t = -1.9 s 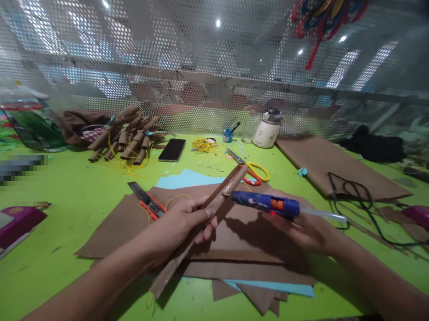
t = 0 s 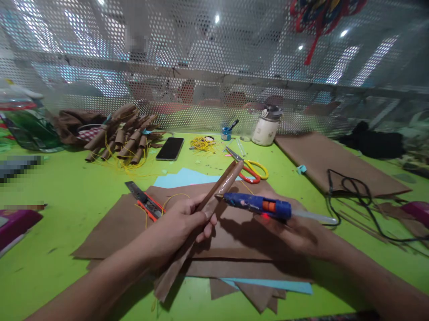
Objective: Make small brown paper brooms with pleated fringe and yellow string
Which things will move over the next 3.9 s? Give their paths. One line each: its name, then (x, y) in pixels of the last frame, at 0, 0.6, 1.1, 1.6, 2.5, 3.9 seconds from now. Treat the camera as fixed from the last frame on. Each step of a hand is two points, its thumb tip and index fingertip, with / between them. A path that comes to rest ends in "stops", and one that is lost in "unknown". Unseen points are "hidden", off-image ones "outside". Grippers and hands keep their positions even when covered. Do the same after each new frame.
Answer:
blue hot glue gun: (259, 205) (255, 215) (255, 211) (258, 212) (257, 212) (267, 187)
left hand: (220, 213)/(220, 218) (218, 220)/(221, 215) (217, 223)/(223, 214) (216, 223)/(221, 214) (217, 225)/(222, 215) (222, 227)/(227, 209)
right hand: (259, 224)/(247, 211) (259, 231)/(245, 218) (257, 227)/(245, 216) (257, 225)/(248, 218) (259, 225)/(253, 217) (264, 197)/(261, 191)

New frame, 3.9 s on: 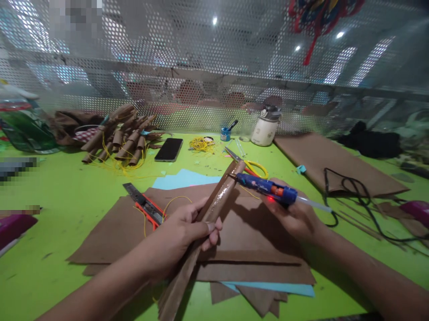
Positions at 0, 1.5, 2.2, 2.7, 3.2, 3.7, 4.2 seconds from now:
blue hot glue gun: (267, 188) (269, 182) (259, 213) (259, 218) (262, 201) (274, 179) (271, 183)
right hand: (265, 198)/(261, 192) (269, 192)/(266, 188) (262, 228)/(252, 219) (257, 234)/(249, 226) (260, 212)/(251, 196) (271, 190)/(270, 190) (269, 194)/(266, 193)

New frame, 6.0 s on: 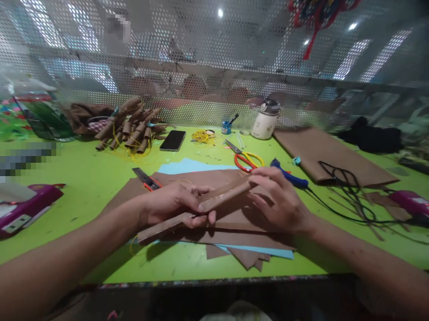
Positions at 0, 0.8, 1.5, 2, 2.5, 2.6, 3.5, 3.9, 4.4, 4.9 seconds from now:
left hand: (207, 212)/(222, 200) (206, 208)/(214, 202) (211, 203)/(220, 203) (210, 204)/(221, 205) (209, 205)/(221, 204) (209, 205)/(220, 205) (203, 202)/(200, 205) (211, 220)/(212, 219) (211, 211)/(212, 211) (213, 202)/(209, 208)
right hand: (255, 195)/(249, 182) (257, 205)/(249, 196) (255, 211)/(247, 190) (242, 214)/(228, 196) (238, 213)/(225, 196) (237, 214)/(225, 196) (234, 209)/(220, 193) (232, 209)/(219, 189) (234, 203)/(221, 186) (236, 195)/(226, 185)

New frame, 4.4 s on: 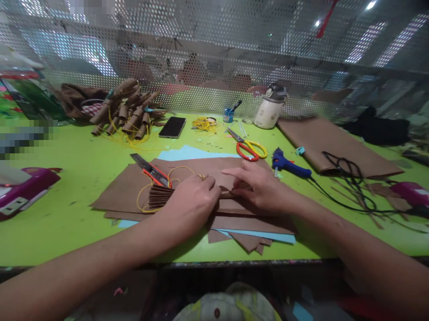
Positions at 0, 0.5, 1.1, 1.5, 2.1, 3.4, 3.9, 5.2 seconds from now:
left hand: (212, 197)/(213, 198) (213, 188)/(210, 195) (211, 193)/(212, 198) (213, 192)/(218, 191) (215, 196)/(218, 197) (215, 191)/(214, 195) stops
right hand: (235, 191)/(223, 173) (237, 182)/(227, 172) (251, 186)/(248, 190) (251, 189)/(249, 194) (241, 194)/(238, 197) (249, 177)/(247, 162) (272, 159)/(271, 154) (269, 157)/(272, 141)

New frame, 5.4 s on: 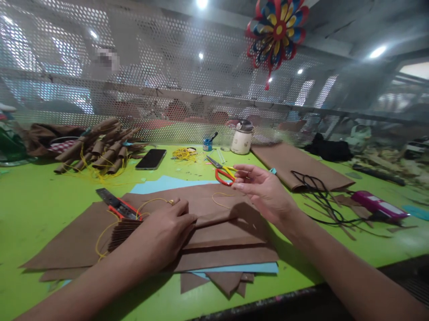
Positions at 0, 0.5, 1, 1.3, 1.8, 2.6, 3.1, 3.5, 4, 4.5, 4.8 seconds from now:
brown paper broom with yellow string: (176, 224) (177, 224) (177, 224) (177, 224) (181, 231) (176, 232) (176, 232) (176, 232) (176, 232) (176, 232) (176, 238)
left hand: (193, 223)/(192, 231) (192, 222)/(193, 230) (192, 222)/(191, 229) (192, 222)/(192, 229) (193, 227)/(191, 234) (190, 208)/(195, 207) (194, 217)/(189, 227) (192, 222)/(198, 230) (184, 208)/(185, 219) (193, 224)/(186, 247) outside
right hand: (236, 187)/(237, 168) (241, 178)/(245, 171) (244, 173)/(245, 170) (245, 169)/(245, 170) (223, 197)/(219, 191) (225, 200)/(218, 187) (224, 215)/(212, 191) (226, 211)/(213, 189) (229, 208)/(214, 188) (224, 204)/(227, 200) (221, 207)/(227, 211)

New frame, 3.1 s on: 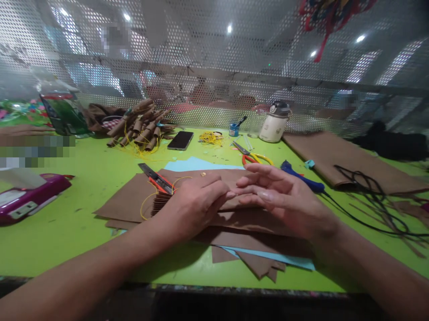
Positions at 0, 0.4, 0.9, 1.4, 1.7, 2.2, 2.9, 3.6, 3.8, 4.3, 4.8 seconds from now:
brown paper broom with yellow string: (210, 204) (210, 204) (210, 204) (210, 204) (211, 211) (211, 191) (226, 136) (221, 157) (221, 155) (217, 153) (216, 156)
left hand: (228, 195)/(221, 203) (226, 199)/(231, 207) (219, 184)/(219, 195) (231, 200)/(223, 220) outside (232, 309)/(228, 317) (239, 160)/(247, 155) (225, 152)/(231, 151) (224, 151)/(227, 155) (216, 144)/(222, 146) (216, 143)/(222, 147)
right hand: (263, 196)/(250, 170) (267, 192)/(251, 169) (270, 190)/(254, 167) (263, 185)/(265, 182) (257, 189)/(263, 194) (251, 201)/(240, 188) (250, 173)/(242, 162) (239, 181)/(224, 183) (234, 192)/(223, 189) (229, 197)/(222, 206) (223, 204)/(226, 220)

